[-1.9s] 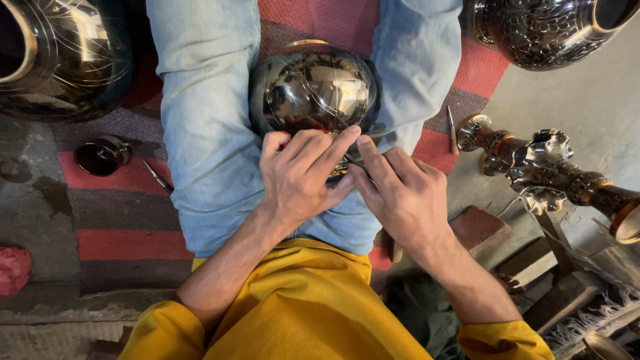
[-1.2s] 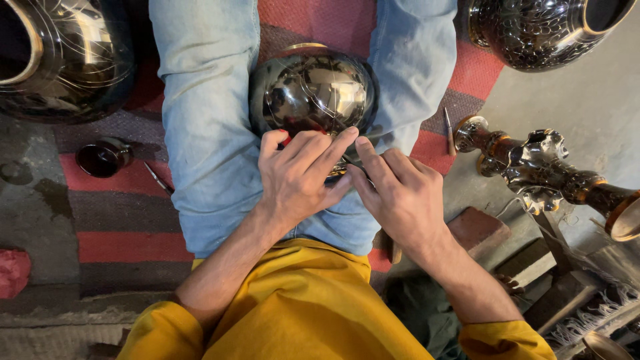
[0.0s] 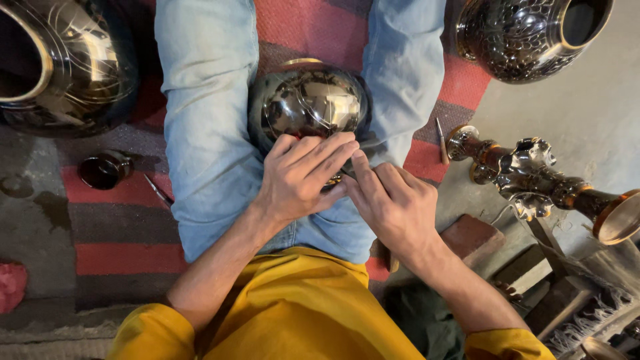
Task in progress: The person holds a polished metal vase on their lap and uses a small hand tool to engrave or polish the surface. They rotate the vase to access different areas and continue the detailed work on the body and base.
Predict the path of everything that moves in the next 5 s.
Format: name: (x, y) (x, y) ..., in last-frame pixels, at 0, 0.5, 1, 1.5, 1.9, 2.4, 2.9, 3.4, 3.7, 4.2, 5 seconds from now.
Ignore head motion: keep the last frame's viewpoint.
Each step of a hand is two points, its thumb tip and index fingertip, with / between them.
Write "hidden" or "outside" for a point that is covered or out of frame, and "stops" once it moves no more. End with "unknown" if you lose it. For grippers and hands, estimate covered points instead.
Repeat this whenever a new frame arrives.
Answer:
two-pronged metal divider compass: (349, 173) (349, 169) (347, 160) (345, 163) (348, 163) (434, 154) (382, 172) (359, 170) (353, 169) (341, 160) (408, 165)
left hand: (345, 177)/(351, 143) (347, 172)/(352, 139) (347, 188)/(324, 158) (339, 194)/(322, 182) (340, 193)/(323, 183) (342, 181)/(336, 184) (332, 190)/(317, 182) (327, 187)/(315, 179) (329, 187)/(313, 179) (326, 183)/(315, 178) (341, 179)/(337, 180)
right hand: (348, 178)/(356, 153) (349, 177)/(357, 151) (347, 177)/(353, 147) (347, 176)/(351, 141) (345, 176)/(353, 143) (409, 156)/(443, 128) (370, 182)/(390, 151) (351, 181)/(367, 151) (349, 181)/(362, 153) (346, 178)/(350, 151) (391, 169)/(416, 141)

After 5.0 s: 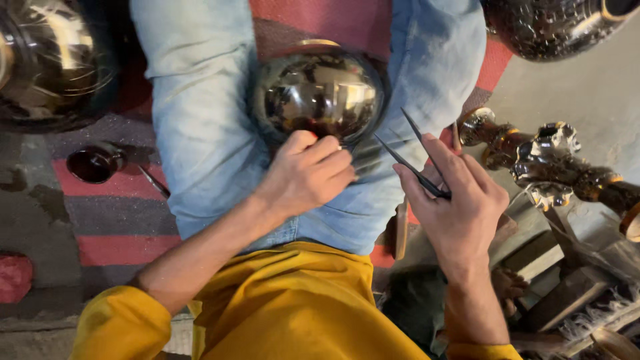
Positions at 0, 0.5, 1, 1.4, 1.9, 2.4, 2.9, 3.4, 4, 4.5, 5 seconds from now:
small round polished dark metal vase: (318, 100) (321, 104) (318, 104) (318, 105) (319, 105) (320, 110) (322, 110) (321, 111) (324, 110) (320, 107) (317, 113)
two-pronged metal divider compass: (420, 163) (375, 169) (363, 167) (355, 157) (375, 167) (394, 174) (376, 176) (367, 173) (368, 174) (424, 171) (371, 180)
left hand: (345, 175)/(341, 177) (338, 187)/(316, 178) (339, 189)/(314, 180) (338, 188)/(316, 178) (353, 189)/(340, 180) (343, 194)/(316, 184) (339, 197)/(315, 182) (339, 196)/(315, 182) (336, 193)/(323, 188) (343, 186)/(337, 185) (335, 195)/(312, 186)
right hand: (401, 166)/(430, 137) (366, 176)/(385, 149) (359, 177)/(372, 152) (358, 177)/(366, 145) (368, 175)/(385, 144) (384, 180)/(407, 151) (364, 184)/(383, 157) (361, 183)/(374, 160) (360, 183)/(376, 156) (404, 174)/(435, 149) (360, 189)/(379, 163)

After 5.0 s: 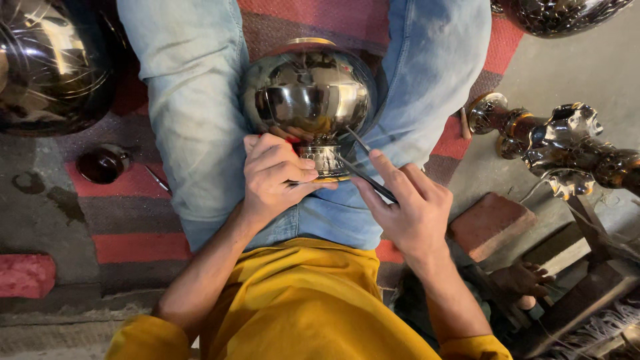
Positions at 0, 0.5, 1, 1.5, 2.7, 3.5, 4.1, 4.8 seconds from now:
two-pronged metal divider compass: (367, 169) (357, 164) (352, 159) (408, 172) (360, 169) (352, 166) (427, 155) (370, 164)
left hand: (332, 187)/(308, 178) (332, 188)/(309, 176) (332, 188)/(309, 176) (346, 182)/(348, 177) (335, 196)/(307, 187) (337, 196)/(310, 185) (341, 184)/(339, 181) (330, 183)/(313, 174)
right hand: (357, 179)/(374, 151) (354, 176)/(368, 151) (354, 173)/(362, 146) (386, 166)/(412, 136) (352, 180)/(369, 154) (348, 178)/(361, 151) (402, 162)/(433, 132) (357, 173)/(377, 143)

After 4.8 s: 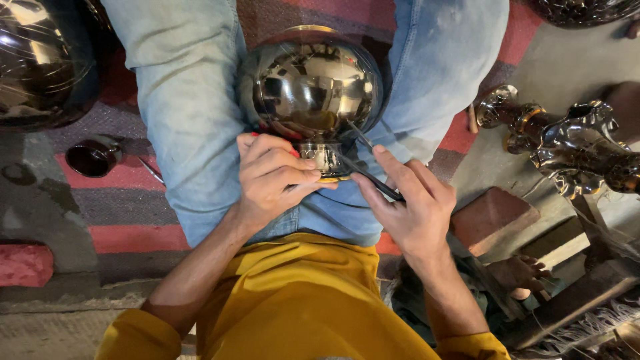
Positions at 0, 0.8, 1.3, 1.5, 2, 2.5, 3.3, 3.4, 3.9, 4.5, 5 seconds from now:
two-pronged metal divider compass: (373, 167) (352, 156) (375, 172) (487, 138) (468, 105) hidden hidden hidden hidden hidden hidden
engraving chisel with dark handle: hidden hidden hidden hidden (447, 173) (445, 161) (544, 100) (551, 71) outside outside outside
left hand: (331, 185)/(313, 177) (329, 190)/(308, 176) (312, 184)/(289, 164) (236, 151)/(179, 101) (372, 183)/(369, 183) (337, 177)/(322, 179) (341, 176)/(330, 172) (342, 180)/(330, 173) (340, 177)/(326, 175) (334, 173)/(317, 174) (335, 172)/(316, 177)
right hand: (359, 176)/(381, 146) (352, 174)/(361, 147) (364, 172)/(385, 143) (470, 134)/(510, 116) (458, 126)/(469, 123) (429, 158)/(430, 147) (500, 136)/(580, 102) (508, 117)/(545, 98) (353, 74)/(367, 59) (344, 61)/(356, 47) (346, 68)/(356, 51)

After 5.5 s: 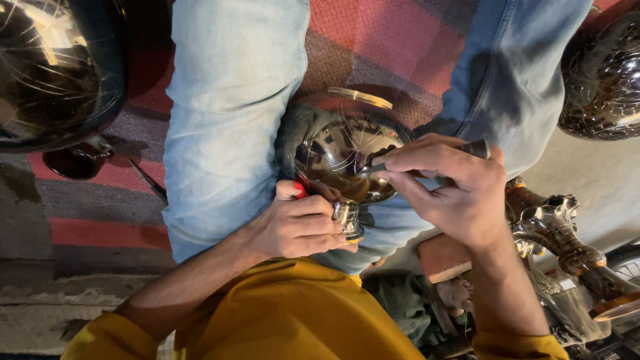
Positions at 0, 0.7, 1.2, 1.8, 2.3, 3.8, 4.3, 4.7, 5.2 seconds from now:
engraving chisel with dark handle: (425, 160) (433, 177) (452, 212) (469, 221) (476, 229) (540, 193) (532, 199) (516, 216) (494, 229)
left hand: (351, 242)/(332, 243) (349, 243)/(335, 242) (349, 247)/(335, 244) (349, 247)/(336, 245) (349, 248)/(336, 244) (351, 241)/(347, 240) (355, 236)/(349, 237) (353, 238)/(347, 239) (349, 235)/(343, 240)
right hand: (383, 170)/(394, 162) (385, 180)/(397, 172) (385, 182)/(395, 181) (389, 196)/(392, 193) (395, 208)/(397, 201) (422, 173)/(439, 178) (423, 174)/(440, 181) (417, 185)/(435, 192) (407, 196)/(426, 205)

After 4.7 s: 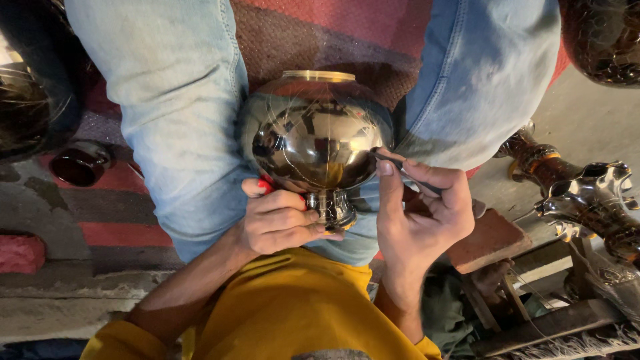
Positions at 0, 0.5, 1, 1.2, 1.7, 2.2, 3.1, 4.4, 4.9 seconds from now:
engraving chisel with dark handle: (422, 182) (411, 196) (401, 204) (395, 207) (383, 214) (377, 219) (394, 184) (349, 129) (358, 130)
left hand: (335, 227)/(323, 228) (331, 224)/(319, 229) (331, 226)/(321, 231) (326, 230)/(319, 232) (319, 230)/(310, 232) (320, 228)/(313, 230) (319, 229)/(316, 233) (314, 222)/(299, 231) (316, 225)/(310, 229)
right hand: (390, 163)/(409, 169) (379, 177)/(401, 184) (372, 183)/(390, 191) (366, 187)/(387, 195) (357, 191)/(376, 202) (348, 194)/(367, 204) (357, 173)/(379, 178) (309, 140)/(317, 130) (320, 155)/(320, 141)

